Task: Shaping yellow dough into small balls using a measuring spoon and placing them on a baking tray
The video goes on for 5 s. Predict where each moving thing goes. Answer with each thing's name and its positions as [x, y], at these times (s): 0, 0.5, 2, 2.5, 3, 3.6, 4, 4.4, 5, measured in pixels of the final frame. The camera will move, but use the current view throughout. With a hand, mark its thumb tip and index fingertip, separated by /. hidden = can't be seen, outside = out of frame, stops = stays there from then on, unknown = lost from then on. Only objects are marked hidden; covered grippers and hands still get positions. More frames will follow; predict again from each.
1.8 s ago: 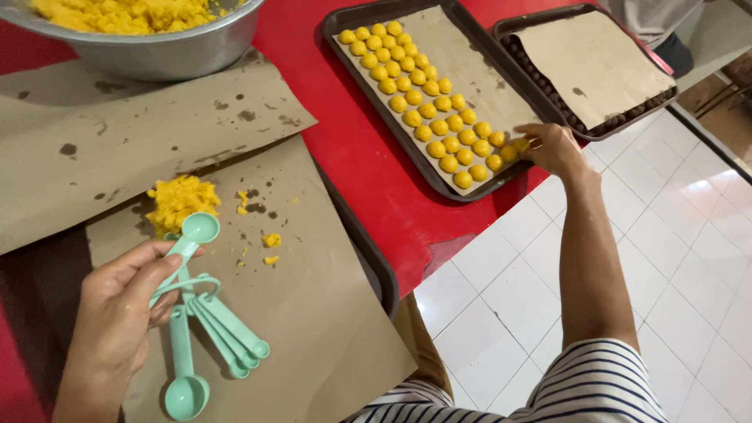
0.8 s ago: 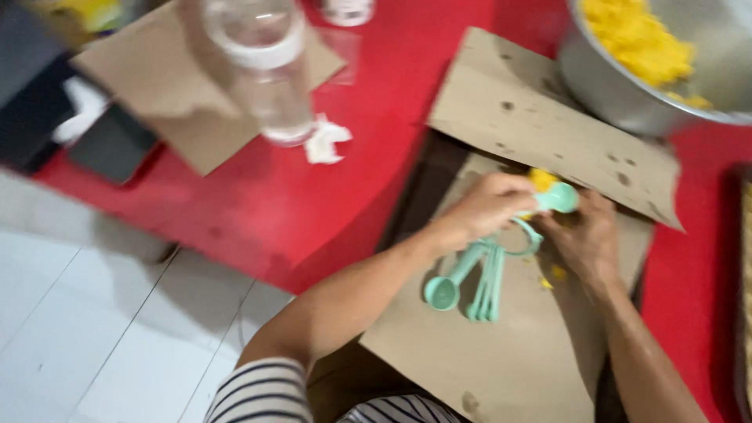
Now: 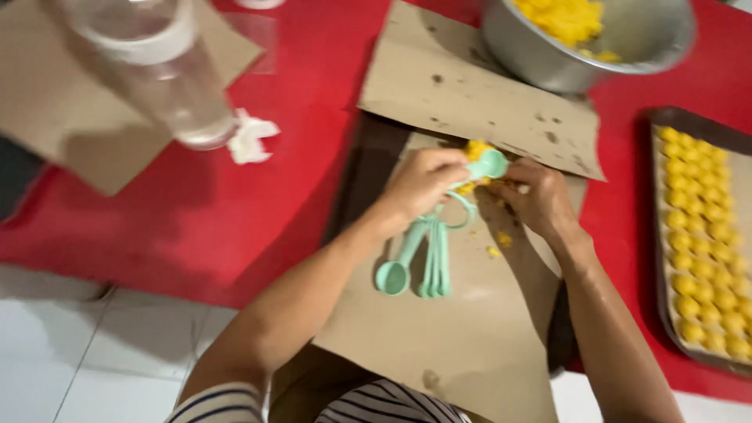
mint green measuring spoon set: [437, 223] [435, 220] [440, 223] [433, 232] [430, 234] [434, 237] stops
yellow dough ball: hidden hidden hidden [523, 193] [493, 181] [493, 180] [499, 183] [499, 189] [497, 192]
left hand: [468, 173]/[471, 170] [465, 174]/[467, 181] [478, 175]/[476, 186] [471, 187]/[472, 201] [465, 189]/[460, 202] [471, 188]/[473, 199] [478, 190]/[484, 198] [479, 194]/[482, 205] [482, 196]/[483, 208]
right hand: [493, 188]/[497, 176] [493, 189]/[491, 173] [498, 212]/[484, 199] [512, 201]/[519, 182] [498, 197]/[491, 162] [498, 186]/[491, 177] [504, 184]/[504, 168] [503, 174]/[487, 165] [500, 180]/[485, 169]

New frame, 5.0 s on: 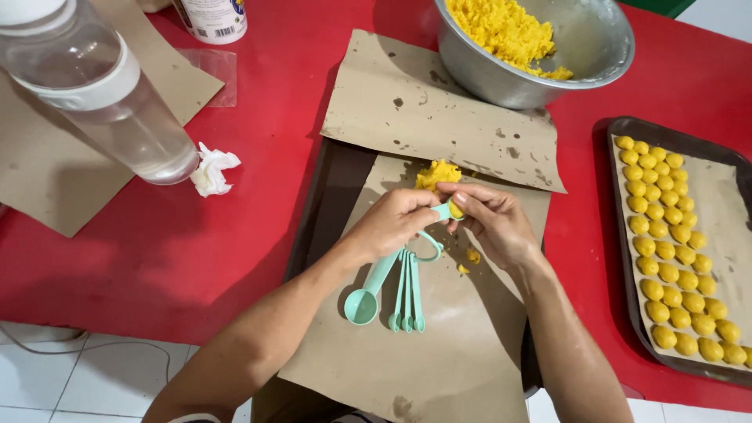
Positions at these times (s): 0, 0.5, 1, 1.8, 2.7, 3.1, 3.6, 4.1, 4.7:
yellow dough ball: [456, 208] [458, 209] [456, 204] [460, 204] [480, 196] [489, 193] [648, 217] [747, 312] [742, 313]
left hand: [440, 213]/[441, 224] [441, 214]/[442, 227] [437, 214]/[438, 225] [437, 216]/[436, 231] [432, 216]/[429, 226] [432, 212]/[435, 220] [412, 206]/[419, 202] [413, 198]/[421, 204] [422, 199]/[423, 205]
right hand: [460, 196]/[445, 185] [465, 200]/[447, 188] [457, 206]/[443, 181] [453, 214]/[446, 187] [455, 206]/[440, 190] [479, 193]/[487, 169] [638, 213]/[621, 193] [745, 313]/[736, 299] [740, 277]/[738, 252]

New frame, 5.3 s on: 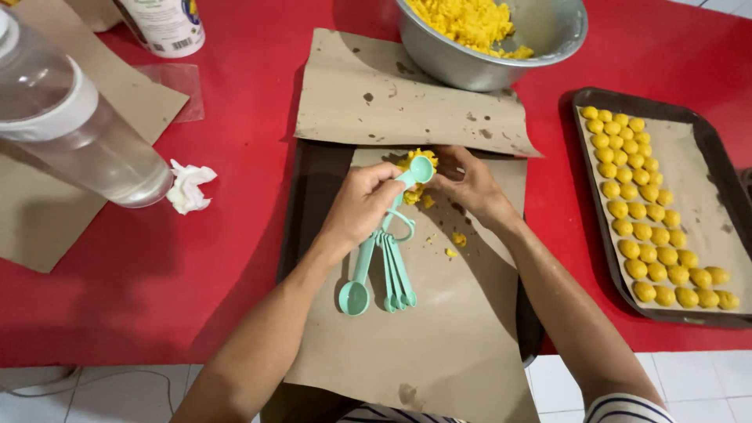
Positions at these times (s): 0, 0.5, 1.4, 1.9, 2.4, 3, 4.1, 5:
right hand: [421, 179]/[433, 150] [448, 159]/[431, 143] [449, 173]/[427, 157] [469, 182]/[457, 172] [469, 174]/[453, 157] [425, 223]/[436, 171] [450, 206]/[439, 200] [459, 251]/[448, 246]

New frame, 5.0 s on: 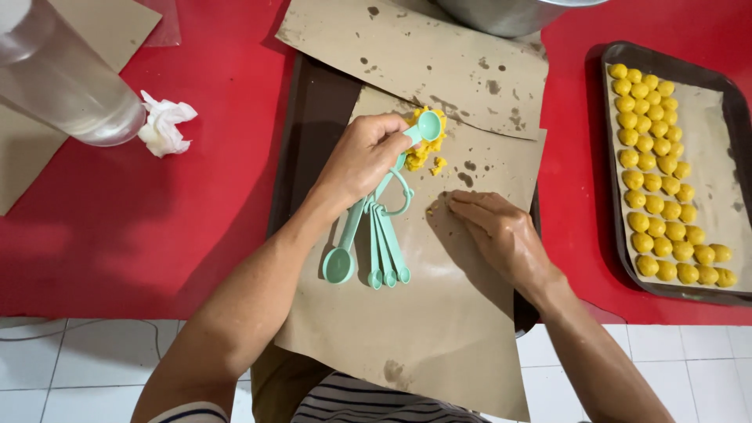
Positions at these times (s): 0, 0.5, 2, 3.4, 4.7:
mint green measuring spoon set: [376, 204] [375, 204] [391, 207] [388, 199] [380, 211]
yellow dough ball: hidden hidden [425, 127] [427, 111] [436, 136]
left hand: [407, 144]/[408, 155] [409, 141]/[409, 154] [417, 136]/[403, 151] [411, 123]/[417, 131] [417, 149]/[423, 158]
right hand: [462, 215]/[450, 209] [461, 185]/[455, 172] [448, 139]/[427, 128] [453, 137]/[427, 100] [442, 136]/[438, 123]

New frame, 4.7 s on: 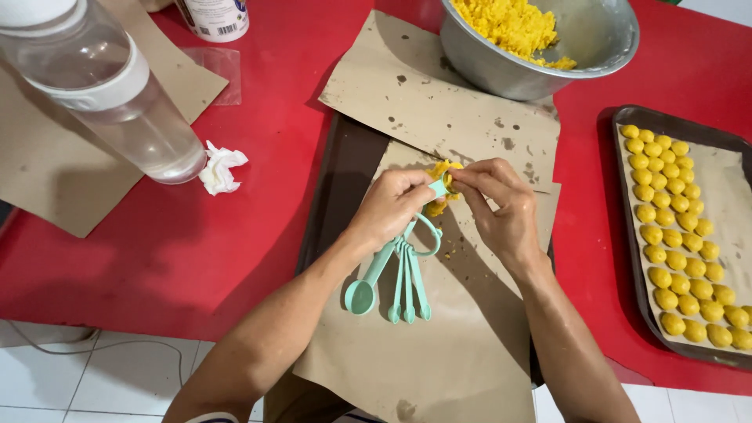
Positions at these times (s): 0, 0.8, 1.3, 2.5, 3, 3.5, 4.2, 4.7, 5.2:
yellow dough ball: [450, 181] [461, 187] [461, 189] [470, 184] [482, 197] [486, 190] [484, 189] [491, 192] [518, 196]
left hand: [433, 192]/[439, 200] [440, 199]/[447, 214] [439, 201]/[441, 215] [440, 196]/[449, 205] [447, 201]/[451, 208] [445, 197]/[450, 199] [443, 207]/[450, 215] [442, 210]/[452, 217] [423, 193]/[433, 190]
right hand: [455, 181]/[452, 170] [469, 173]/[444, 169] [461, 187]/[441, 177] [476, 177]/[458, 149] [480, 187]/[451, 192] [489, 179]/[458, 161] [456, 202]/[452, 177] [458, 200]/[452, 179] [450, 192]/[450, 179]

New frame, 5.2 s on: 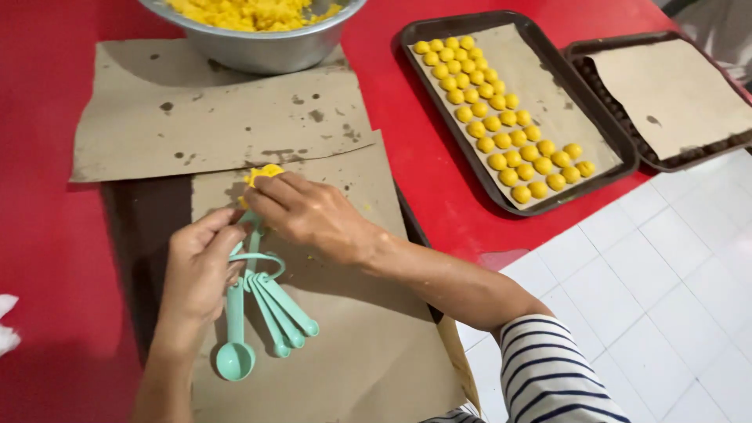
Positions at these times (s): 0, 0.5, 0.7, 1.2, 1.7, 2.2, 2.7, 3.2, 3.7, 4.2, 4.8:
mint green measuring spoon set: [251, 284] [264, 288] [263, 288] [259, 280] [255, 281] [259, 271] [229, 286] [217, 288] [238, 288] [155, 296] [84, 313]
yellow dough ball: [263, 217] [290, 207] [314, 199] [437, 128] [555, 129] [547, 140] [532, 159] [532, 159] [532, 159] hidden hidden
lump of yellow dough: hidden hidden hidden hidden hidden hidden hidden hidden [309, 176] [299, 160] [283, 161]
left hand: [248, 223]/[259, 212] [277, 234]/[284, 228] [277, 232]/[287, 226] [254, 227]/[264, 219] [245, 229]/[263, 226] [239, 229]/[249, 223] [208, 238]/[239, 232] [207, 239]/[235, 234] [252, 230]/[260, 234] [142, 262]/[175, 232] [106, 266]/[126, 280]
right hand: [263, 212]/[253, 201] [326, 177]/[297, 170] [343, 187]/[325, 169] [441, 131]/[427, 117] [557, 120]/[551, 117] [546, 133]/[548, 128] [312, 211]/[295, 165] [288, 194]/[278, 183] [302, 185]/[295, 163] [302, 163]/[291, 148] [284, 162]/[273, 148]

